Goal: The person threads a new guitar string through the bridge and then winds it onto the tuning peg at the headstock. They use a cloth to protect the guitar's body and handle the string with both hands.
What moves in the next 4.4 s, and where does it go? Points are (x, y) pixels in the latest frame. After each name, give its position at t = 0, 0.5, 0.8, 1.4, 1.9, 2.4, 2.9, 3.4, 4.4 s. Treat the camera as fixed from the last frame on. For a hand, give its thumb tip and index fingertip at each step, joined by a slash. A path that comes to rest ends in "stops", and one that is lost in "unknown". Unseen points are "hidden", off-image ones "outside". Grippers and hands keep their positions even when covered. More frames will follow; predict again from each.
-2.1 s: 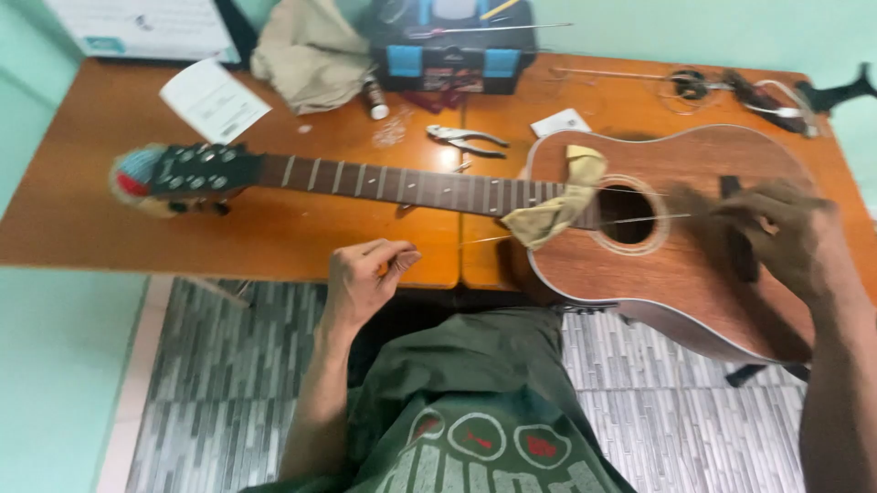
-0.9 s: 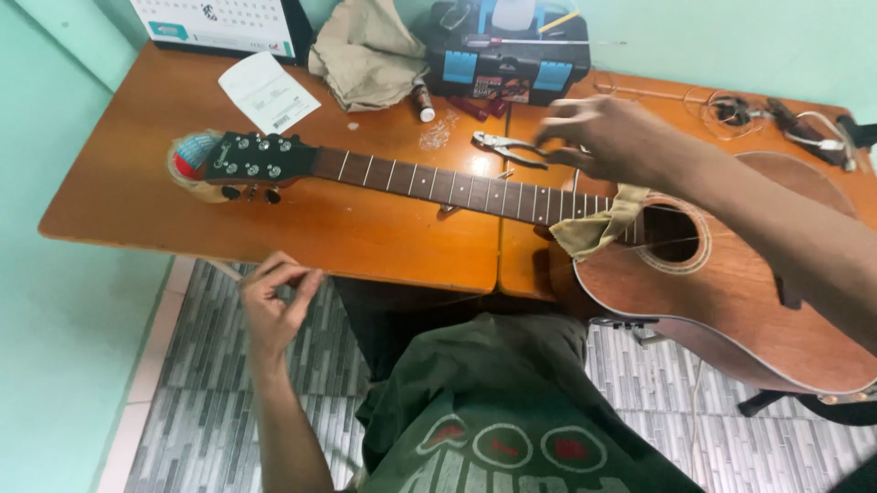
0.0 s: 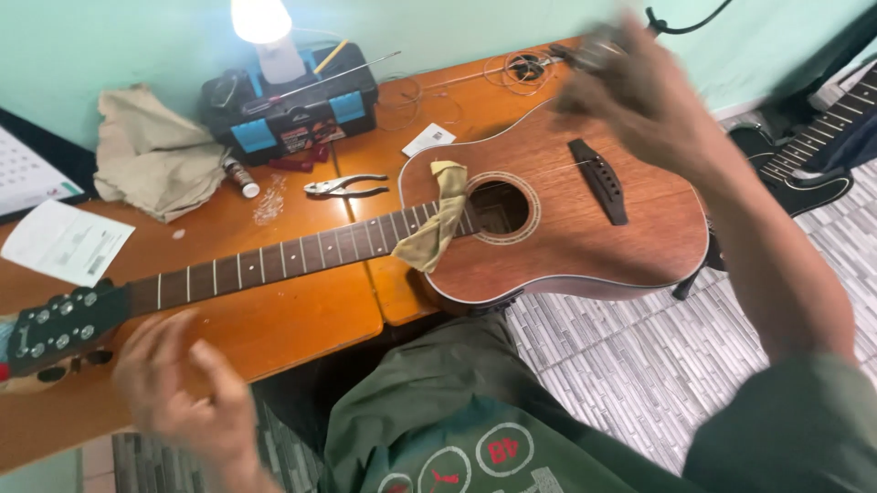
clear-handled screwdriver: (586, 58) (648, 152) (613, 165) (595, 157) (606, 148) (610, 146) (607, 148) (604, 149) (602, 156)
left hand: (190, 337)/(189, 318) (651, 183)/(646, 152) (593, 175)/(591, 171) (562, 191)/(593, 155) (568, 183)/(603, 151) (567, 188)/(599, 153) (566, 184)/(605, 149) (578, 176)/(599, 159) (563, 176)/(590, 167)
right hand: (572, 77)/(581, 56) (648, 158)/(655, 172) (655, 132)/(654, 125) (626, 147)/(623, 134) stops

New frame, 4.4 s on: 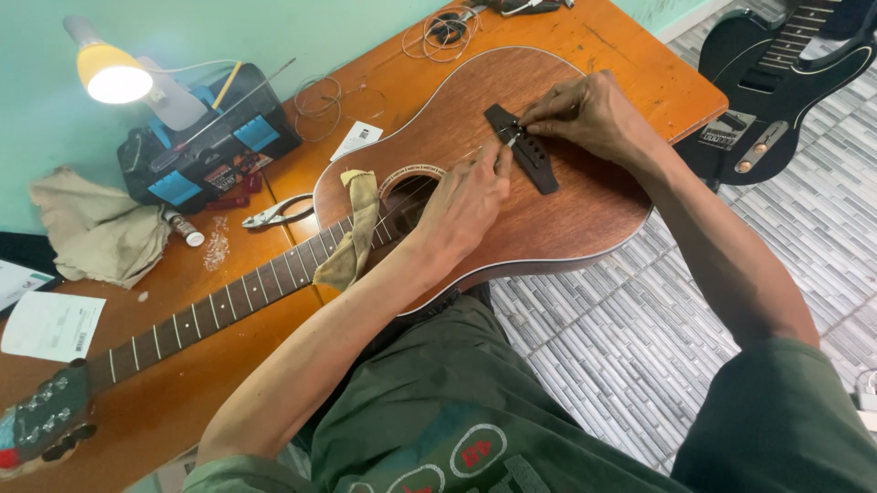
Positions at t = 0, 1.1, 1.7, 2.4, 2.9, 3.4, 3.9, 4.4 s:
clear-handled screwdriver: (506, 142) (268, 322) (236, 326) (234, 314) (240, 323) stops
thin metal guitar string: hidden hidden (290, 10) (247, 65) (335, 78) (425, 91) (518, 104) (425, 57)
left hand: (471, 173)/(494, 158) (258, 343)/(258, 324) (224, 339)/(206, 332) (212, 328)/(205, 320) (312, 318)/(290, 294) (302, 336)/(326, 335) (374, 323)/(384, 319) (250, 419)/(287, 307)
right hand: (527, 131)/(522, 121) (557, 95)/(563, 91) (280, 22)/outside (224, 54)/(222, 48) (415, 279)/(347, 283) (387, 257)/(357, 254) (513, 66)/(514, 77) outside/(459, 17)

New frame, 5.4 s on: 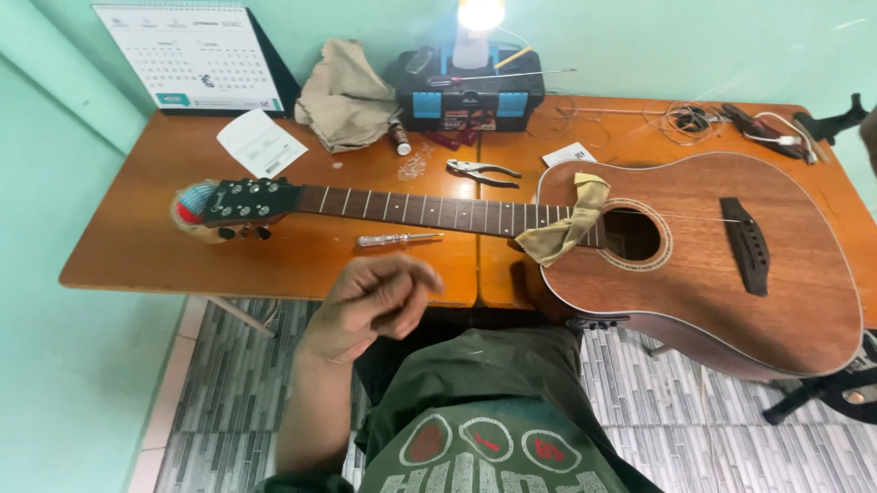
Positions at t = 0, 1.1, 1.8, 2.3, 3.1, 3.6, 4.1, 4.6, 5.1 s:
thin metal guitar string: hidden (538, 326) (526, 296) (530, 300) (543, 293) (553, 294) (594, 285) (520, 291) (481, 315)
left hand: (411, 274)/(445, 285) (503, 256)/(528, 275) (499, 244)/(521, 265) (492, 240)/(518, 253) (498, 243)/(517, 261) (524, 274)/(569, 261) (532, 256)/(543, 287) (452, 200)/(485, 209) (428, 191)/(456, 197)
right hand: (833, 194)/(794, 203) (593, 199)/(571, 200) (575, 229)/(533, 210) (554, 238)/(541, 222) (564, 258)/(568, 191) (560, 260)/(551, 244) (571, 226)/(564, 215) (522, 364)/(493, 316) (531, 363)/(511, 323)

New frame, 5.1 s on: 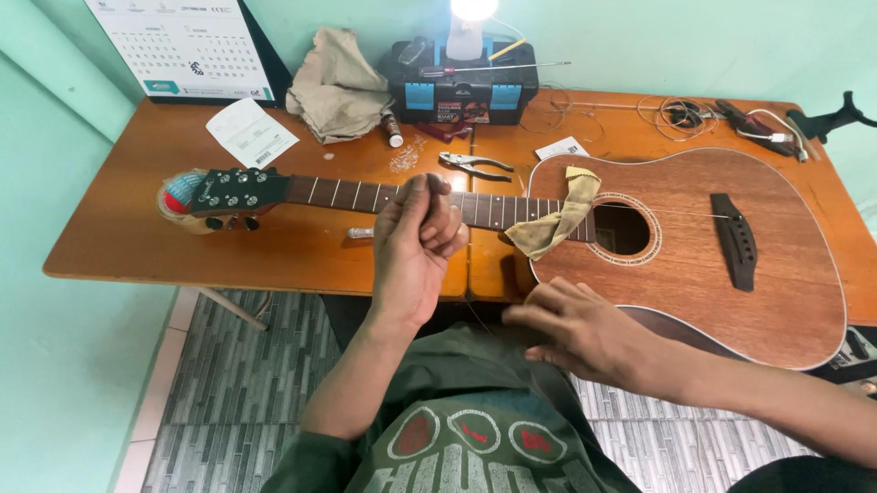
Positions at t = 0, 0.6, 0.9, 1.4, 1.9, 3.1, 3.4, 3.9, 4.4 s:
thin metal guitar string: (473, 308) (506, 289) (488, 262) (506, 262) (527, 298) (525, 292) (523, 300) (541, 294) (551, 283)
left hand: (419, 183)/(448, 188) (387, 174)/(404, 174) (409, 187)/(433, 194) (441, 200)/(465, 219) (501, 227)/(515, 255) (501, 226)/(524, 254) (490, 225)/(512, 255) (513, 249)/(534, 277) (497, 232)/(513, 257)
right hand: (524, 356)/(504, 317) (570, 285)/(546, 296) (592, 231)/(570, 232) (587, 305)/(554, 276) (527, 251)/(531, 196) (552, 228)/(527, 202) (557, 260)/(526, 250) (547, 216)/(544, 200) (603, 238)/(559, 178)

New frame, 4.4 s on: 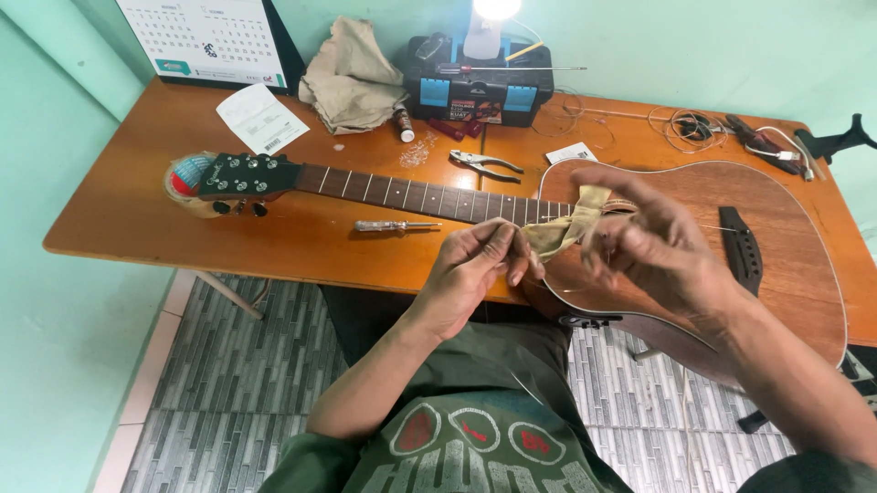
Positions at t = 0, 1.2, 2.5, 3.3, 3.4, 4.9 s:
thin metal guitar string: (565, 285) (557, 306) (552, 262) (540, 293) (537, 295) (562, 258)
left hand: (512, 232)/(527, 258) (547, 244)/(561, 267) (465, 224)/(484, 216) (502, 234)/(522, 225) (505, 233)/(527, 228) (458, 210)/(469, 206)
right hand: (622, 243)/(578, 181) (555, 215)/(542, 201) (697, 218)/(688, 190) (661, 239)/(654, 228) (631, 246)/(623, 233) (727, 205)/(718, 197)

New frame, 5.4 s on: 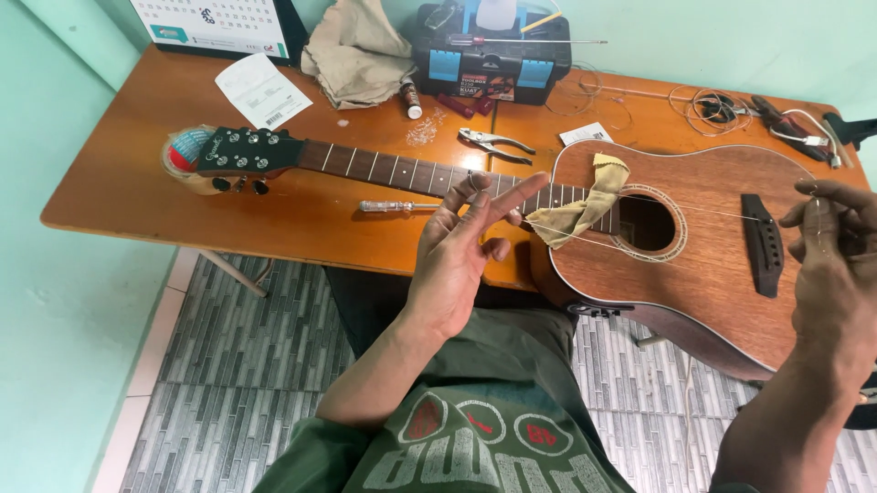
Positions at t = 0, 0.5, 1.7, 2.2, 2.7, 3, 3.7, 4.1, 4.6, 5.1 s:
thin metal guitar string: (589, 241) (599, 279) (586, 289) (558, 277) (580, 275) (591, 253) (545, 271) (531, 280) (574, 265) (556, 118)
left hand: (483, 192)/(487, 190) (512, 220)/(532, 206) (566, 271)/(579, 274) (521, 251)/(539, 233) (544, 266)/(564, 245) (557, 290)/(580, 281) (512, 250)/(535, 242) (516, 243)/(525, 230) (545, 257)/(563, 247) (529, 141)/(530, 143)
right hand: (819, 199)/(807, 187) (720, 248)/(705, 235) (701, 316)/(699, 268) (720, 336)/(706, 318) (635, 293)/(601, 280) (631, 281)/(638, 222) (861, 265)/outside (664, 324)/(638, 304) (603, 275)/(585, 262) (565, 129)/(557, 122)

